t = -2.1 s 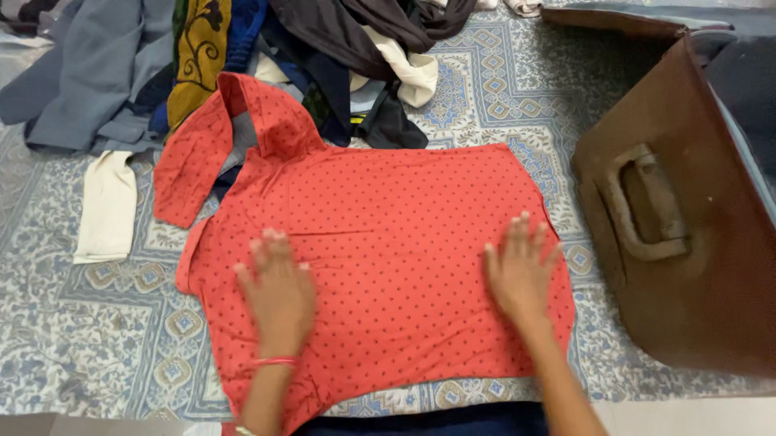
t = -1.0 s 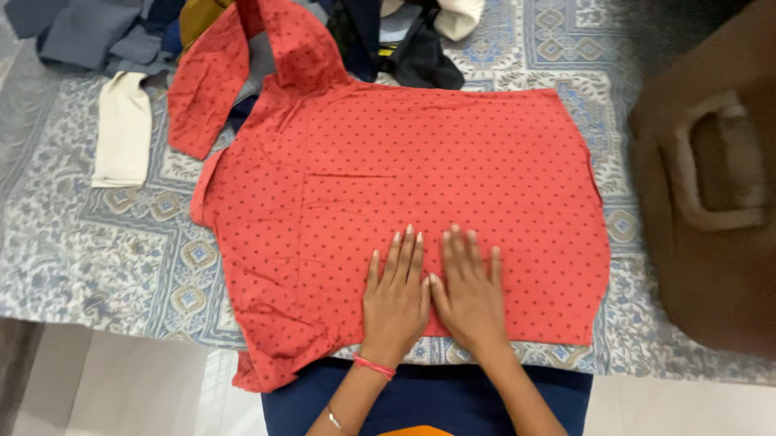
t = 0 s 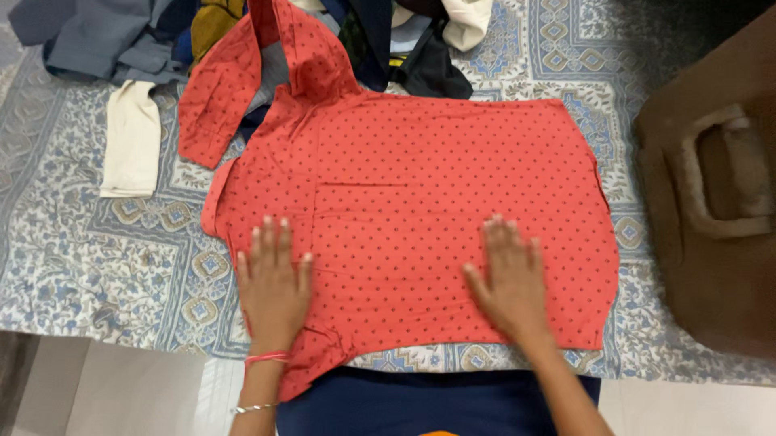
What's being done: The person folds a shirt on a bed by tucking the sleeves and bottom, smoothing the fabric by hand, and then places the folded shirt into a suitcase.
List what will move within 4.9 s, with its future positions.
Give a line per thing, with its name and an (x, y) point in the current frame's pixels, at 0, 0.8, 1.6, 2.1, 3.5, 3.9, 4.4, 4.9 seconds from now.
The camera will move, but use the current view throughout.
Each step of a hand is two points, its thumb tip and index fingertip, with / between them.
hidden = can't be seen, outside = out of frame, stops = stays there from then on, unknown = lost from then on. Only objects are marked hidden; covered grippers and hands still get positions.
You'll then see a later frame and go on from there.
red polka-dot shirt: (403, 218) (407, 219) (412, 207) (405, 192) (404, 176) (407, 178) (402, 185) (371, 203)
left hand: (310, 256)/(287, 221) (403, 343)/(422, 286) (357, 311)/(351, 305) (374, 237)/(358, 238) (463, 268)/(459, 227) (363, 265)/(328, 253) (338, 250)/(326, 255) (281, 214)/(273, 217)
right hand: (465, 267)/(489, 223) (494, 351)/(495, 281) (582, 311)/(552, 282) (574, 254)/(577, 261) (500, 245)/(523, 206) (496, 243)/(512, 216) (337, 314)/(343, 299) (362, 271)/(351, 247)

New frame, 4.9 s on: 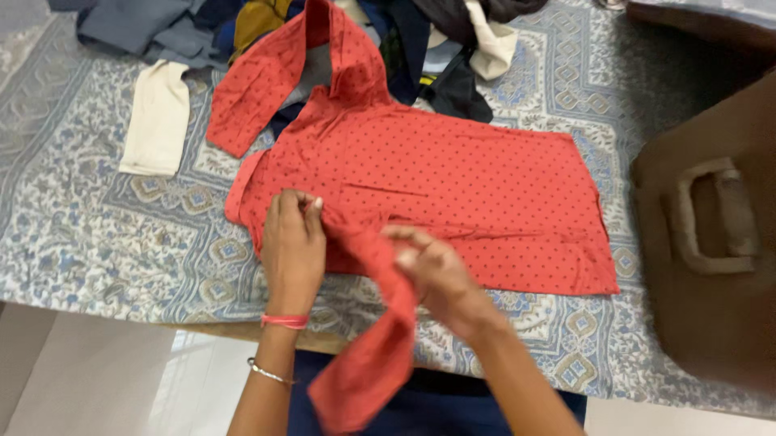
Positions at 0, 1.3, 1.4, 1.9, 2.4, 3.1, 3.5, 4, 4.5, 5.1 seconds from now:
red polka-dot shirt: (415, 200) (422, 191) (424, 192) (433, 194) stops
left hand: (321, 201)/(310, 204) (310, 241)/(280, 215) (321, 253)/(283, 218) (326, 269)/(271, 229) (475, 342)/(487, 292) (436, 285)/(432, 231) (362, 253)/(341, 221) (272, 248)/(261, 246) (261, 253)/(253, 255) (275, 252)/(261, 261)
right hand: (399, 262)/(387, 240) (467, 242)/(488, 200) (485, 262)/(512, 219) (511, 298)/(546, 257) (508, 304)/(537, 262) (531, 262)/(561, 231) (574, 264)/(599, 251) (594, 275)/(612, 286) (612, 285)/(617, 292) (568, 245)/(576, 237)

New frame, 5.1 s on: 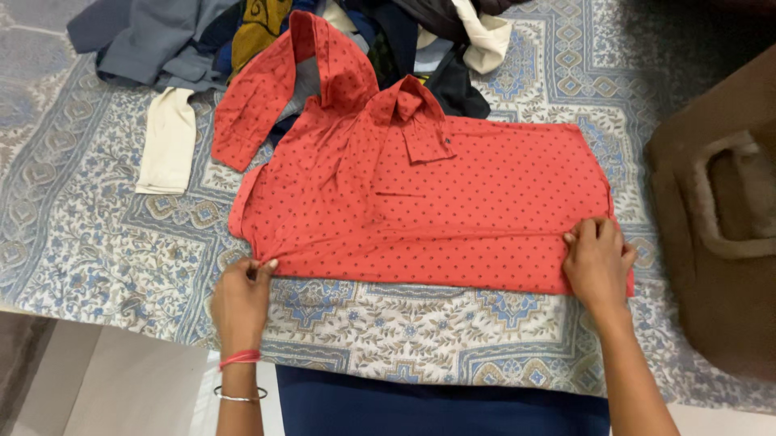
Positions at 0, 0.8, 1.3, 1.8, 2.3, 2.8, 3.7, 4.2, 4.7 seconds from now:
left hand: (274, 262)/(261, 272) (322, 242)/(298, 206) (304, 220)/(340, 210) (290, 224)/(343, 213) (263, 228)/(343, 213) (312, 233)/(339, 217) (291, 230)/(305, 227) (274, 239)/(280, 240) (278, 250)/(259, 232)
right hand: (571, 237)/(579, 228) (542, 254)/(578, 224) (493, 233)/(517, 205) (439, 151)/(461, 141) (628, 112)/(635, 103) (632, 151)/(653, 126) (621, 210)/(636, 186) (611, 243)/(621, 219) (609, 244)/(620, 225)

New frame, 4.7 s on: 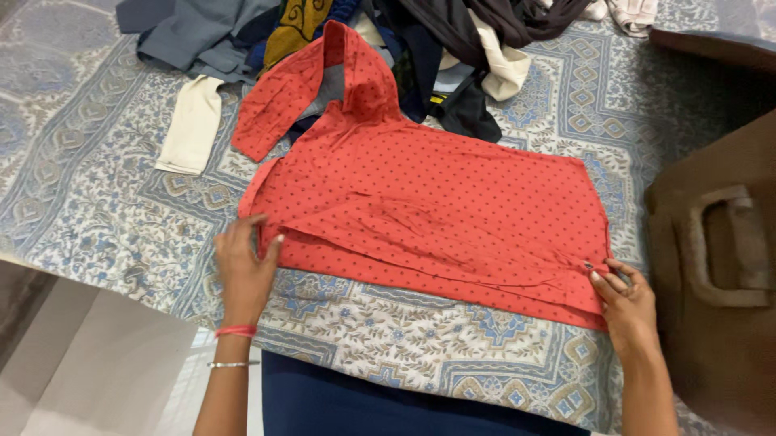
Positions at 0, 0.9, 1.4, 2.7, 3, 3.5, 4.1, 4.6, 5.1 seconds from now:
red polka-dot shirt: (418, 212) (415, 214) (419, 211) (419, 210) (415, 208) (415, 208) (422, 208) (420, 208) (415, 248)
left hand: (279, 239)/(265, 219) (287, 251)/(285, 237) (276, 249)/(276, 246) (287, 244)/(287, 233) (389, 235)/(391, 202) (345, 229)/(332, 194) (303, 271)/(328, 220) (267, 253)/(297, 216) (236, 305)/(278, 257)
right hand: (595, 277)/(607, 260) (594, 268)/(609, 248) (400, 202)/(405, 203) (347, 242)/(359, 204) (409, 236)/(431, 205) (522, 259)/(548, 230) (549, 330)/(549, 259) (582, 315)/(553, 263) (614, 381)/(555, 318)

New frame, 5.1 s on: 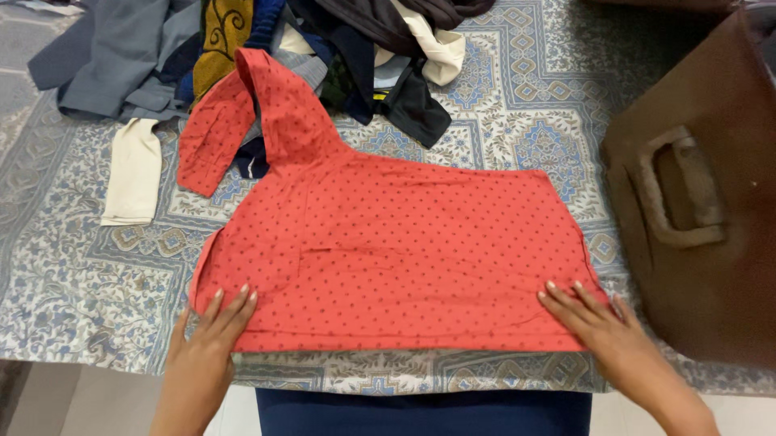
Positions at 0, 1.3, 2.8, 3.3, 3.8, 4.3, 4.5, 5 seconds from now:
red polka-dot shirt: (388, 252) (388, 254) (388, 258) (383, 272) (387, 281) (384, 282) (379, 282) (376, 282)
left hand: (215, 350)/(250, 292) (445, 239)/(446, 204) (381, 210)/(382, 160) (373, 208)/(371, 197) (368, 257)/(378, 246) (364, 269)/(376, 256) (367, 267)/(380, 256) (443, 266)/(433, 230)
right hand: (607, 342)/(540, 292) (452, 243)/(453, 208) (527, 202)/(511, 161) (540, 200)/(534, 195) (567, 249)/(565, 235) (560, 271)/(558, 251) (561, 277)/(552, 259) (555, 250)/(573, 245)

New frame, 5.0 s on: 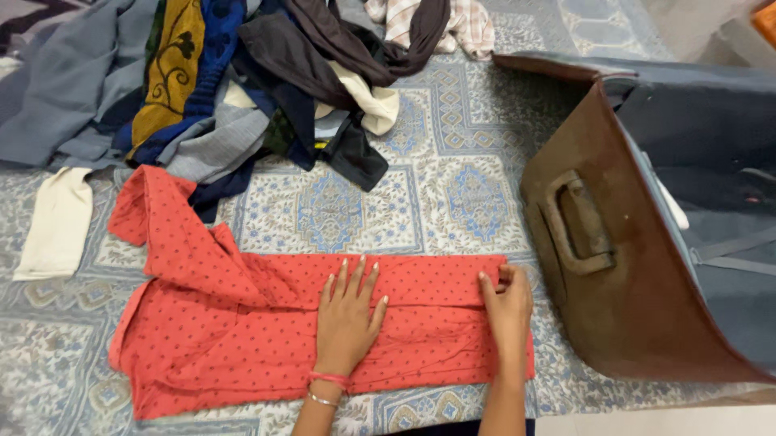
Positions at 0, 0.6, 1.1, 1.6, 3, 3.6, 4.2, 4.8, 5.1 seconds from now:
red polka-dot shirt: (321, 317) (328, 321) (330, 321) (328, 323) (344, 321) (334, 322) (343, 320) (347, 321) (353, 319)
left hand: (384, 297)/(373, 263) (367, 291)/(362, 269) (176, 316)/(189, 302) (173, 322)/(197, 308) (163, 268)/(173, 260) (245, 281)/(238, 243) (219, 348)/(213, 300) (197, 283)/(200, 275) (203, 272)/(199, 272)
right hand: (488, 277)/(502, 271) (392, 281)/(405, 259) (346, 285)/(356, 266) (189, 293)/(210, 241) (223, 340)/(226, 329) (290, 273)/(238, 282) (394, 262)/(379, 252) (455, 298)/(447, 296) (457, 295)/(460, 296)

